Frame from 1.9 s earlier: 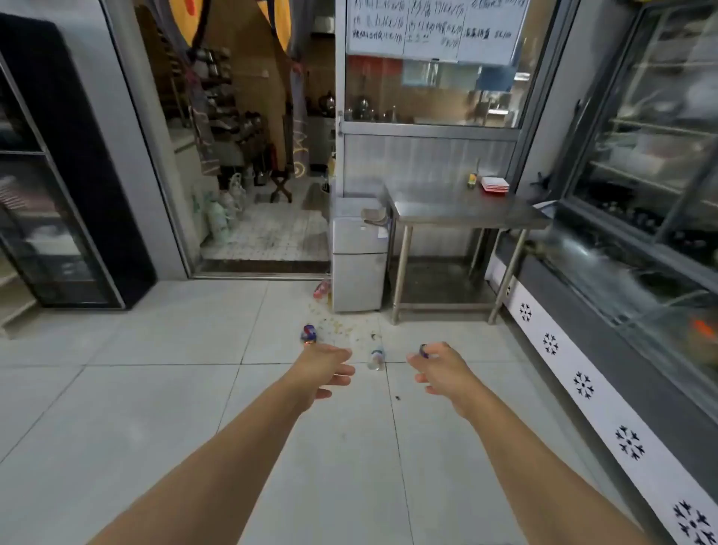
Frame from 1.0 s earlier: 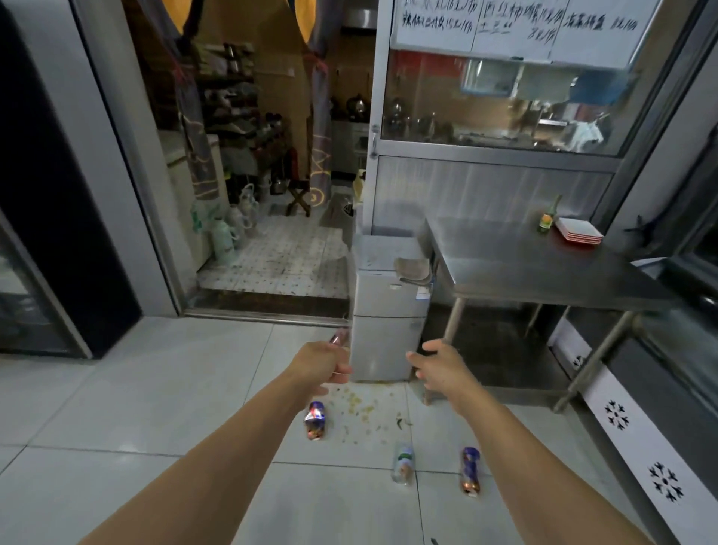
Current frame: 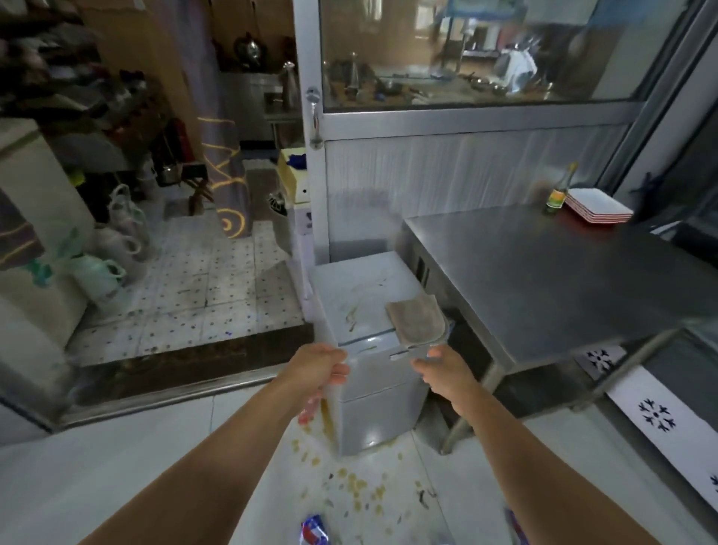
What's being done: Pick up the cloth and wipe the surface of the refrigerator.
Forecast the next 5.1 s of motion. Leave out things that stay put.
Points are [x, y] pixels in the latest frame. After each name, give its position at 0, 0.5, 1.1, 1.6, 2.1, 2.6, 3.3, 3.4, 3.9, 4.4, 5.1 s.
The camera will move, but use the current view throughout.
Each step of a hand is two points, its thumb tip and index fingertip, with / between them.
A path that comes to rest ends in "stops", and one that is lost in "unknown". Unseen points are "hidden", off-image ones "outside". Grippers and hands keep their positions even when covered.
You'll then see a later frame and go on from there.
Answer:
gray-brown cleaning cloth: [416, 320] [416, 320] [412, 317] [395, 306] [312, 280] [302, 280] [348, 279] [345, 277] [360, 266] [385, 278] [399, 262]
left hand: [345, 350]/[346, 353] [361, 311]/[363, 306] [367, 310]/[371, 307] [365, 299]/[364, 299] [314, 261]/[321, 262] [290, 246]/[298, 254] [339, 273]/[330, 270] [339, 268]/[329, 264] [334, 253]/[342, 247] [349, 267]/[359, 258] [353, 265]/[363, 260]
right hand: [410, 362]/[420, 363] [404, 329]/[419, 322] [407, 318]/[414, 305] [403, 297]/[401, 294] [328, 275]/[326, 268] [331, 272]/[343, 259] [357, 281]/[361, 278] [355, 279]/[351, 269] [368, 268]/[363, 265] [370, 280]/[389, 274] [386, 266]/[401, 259]

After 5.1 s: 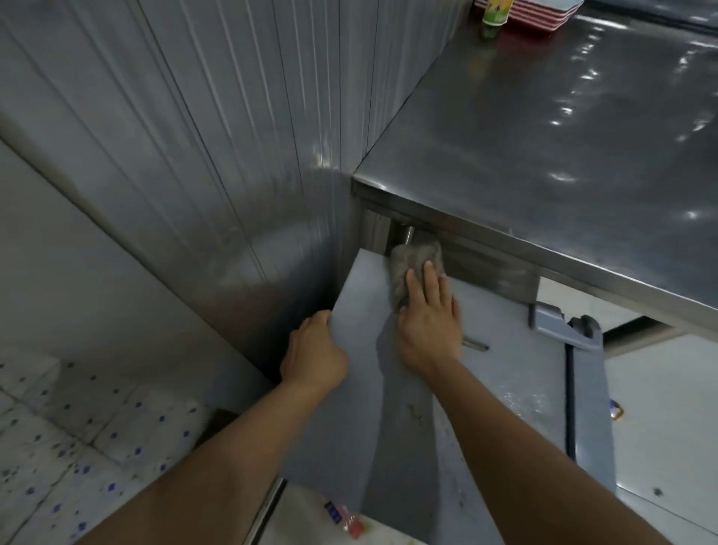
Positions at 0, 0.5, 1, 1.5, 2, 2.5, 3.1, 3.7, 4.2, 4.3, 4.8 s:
gray-brown cleaning cloth: [418, 276] [366, 263] [372, 264] [508, 300] [523, 319] [523, 335] [589, 406] [579, 331] [579, 323] [580, 321] [596, 334]
left hand: [337, 350]/[336, 317] [343, 357]/[331, 318] [336, 351]/[311, 302] [366, 343]/[364, 306] [433, 355]/[442, 335] [463, 358]/[468, 327] [494, 371]/[486, 324] [481, 359]/[489, 316] stops
right hand: [404, 303]/[412, 267] [355, 282]/[351, 250] [368, 283]/[361, 249] [481, 314]/[498, 282] [499, 321]/[517, 286] [495, 357]/[518, 314] [564, 437]/[569, 398] [566, 354]/[570, 322] [564, 343]/[566, 311] [569, 329]/[573, 302] [571, 352]/[599, 315]

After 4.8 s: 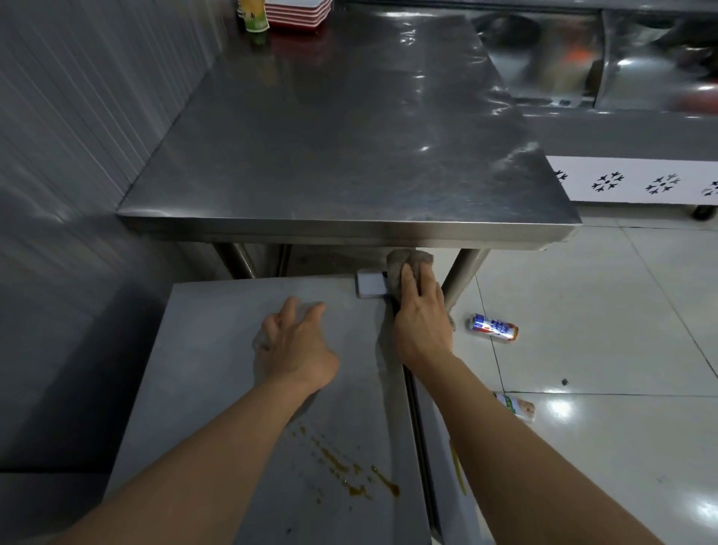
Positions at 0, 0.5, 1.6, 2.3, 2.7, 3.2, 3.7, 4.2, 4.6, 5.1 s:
gray-brown cleaning cloth: [411, 279] [399, 311] [324, 385] [227, 429] [179, 480] [110, 506] [97, 544] [295, 491] [270, 458] [349, 500]
left hand: [318, 346]/[321, 295] [294, 367]/[299, 325] [215, 460]/[217, 406] [170, 516]/[151, 456] [135, 541]/[116, 481] outside/[80, 518] outside outside/[125, 497] outside/[155, 479] [271, 517]/[268, 453]
right hand: [397, 304]/[408, 262] [385, 345]/[385, 303] [331, 422]/[307, 379] [255, 446]/[224, 422] [200, 511]/[178, 473] [142, 528]/[105, 498] outside [290, 542]/[294, 477] [270, 510]/[263, 440] outside/[338, 487]

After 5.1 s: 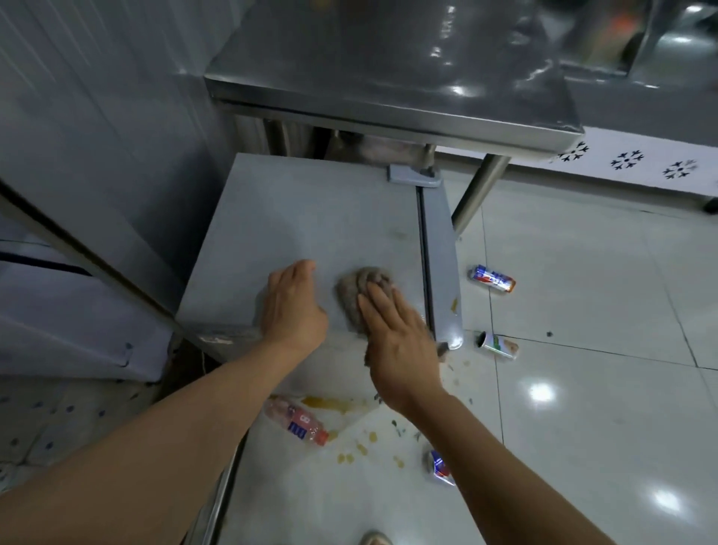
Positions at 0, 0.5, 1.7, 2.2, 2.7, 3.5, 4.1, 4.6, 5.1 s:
gray-brown cleaning cloth: [369, 300] [454, 285] [410, 311] [426, 314] [421, 315] [430, 336] [403, 338] [339, 332] [291, 331]
left hand: [312, 302]/[312, 264] [367, 289]/[369, 261] [319, 338]/[340, 299] [310, 341]/[323, 307] [319, 333]/[322, 304] [313, 340]/[312, 312] [328, 352]/[333, 326] [275, 346]/[267, 325] [234, 347]/[222, 328]
right hand: [371, 340]/[362, 291] [439, 317]/[449, 277] [393, 346]/[407, 304] [411, 348]/[426, 307] [412, 341]/[422, 313] [420, 351]/[429, 337] [384, 348]/[393, 335] [335, 348]/[329, 325] [303, 344]/[281, 328]

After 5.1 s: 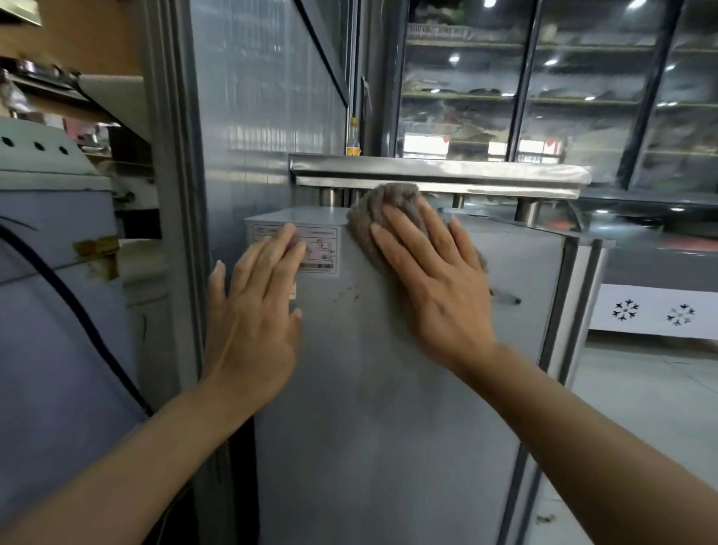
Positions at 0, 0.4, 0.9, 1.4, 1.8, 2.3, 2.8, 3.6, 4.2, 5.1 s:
gray-brown cleaning cloth: [395, 227] [347, 316] [299, 315] [274, 375] [261, 261] [308, 311] [377, 380] [517, 373] [556, 325] [505, 482]
left hand: [293, 317]/[299, 244] [264, 352]/[276, 279] [261, 362]/[234, 295] [242, 407]/[215, 345] [235, 418]/[217, 360] [241, 426]/[232, 369] [301, 444]/[303, 371] [417, 444]/[434, 381] [445, 436]/[474, 376] [426, 513]/[462, 458]
right hand: [404, 272]/[384, 217] [380, 355]/[333, 316] [335, 352]/[290, 315] [299, 412]/[259, 386] [263, 310]/[234, 270] [330, 353]/[293, 318] [412, 410]/[368, 380] [508, 417]/[513, 371] [532, 363]/[554, 317] [497, 524]/[502, 484]

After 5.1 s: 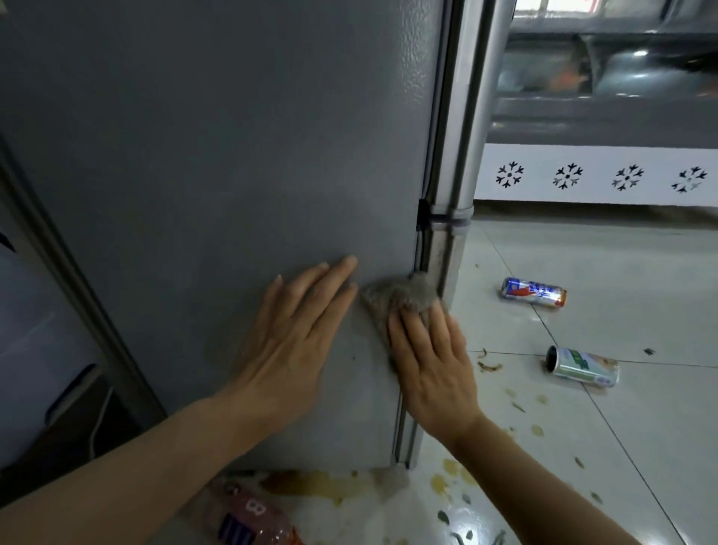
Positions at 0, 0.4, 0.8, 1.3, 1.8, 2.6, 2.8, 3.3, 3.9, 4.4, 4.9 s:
gray-brown cleaning cloth: [404, 308] [396, 245] [299, 284] [206, 314] [177, 345] [130, 330] [162, 368] [212, 323] [307, 314] [362, 323] [412, 341]
left hand: [303, 339]/[346, 280] [228, 350]/[257, 277] [206, 361]/[231, 285] [138, 373]/[146, 295] [127, 380]/[61, 315] [143, 409]/[127, 356] [159, 407]/[140, 356] [168, 422]/[145, 365] [218, 421]/[197, 357] [282, 427]/[288, 353] [308, 428]/[332, 359]
right hand: [395, 352]/[394, 306] [373, 290]/[385, 228] [320, 321]/[281, 280] [241, 337]/[201, 308] [211, 372]/[175, 347] [161, 349]/[125, 328] [198, 397]/[156, 378] [240, 355]/[202, 327] [338, 352]/[296, 320] [383, 345]/[361, 320] [421, 352]/[409, 329]

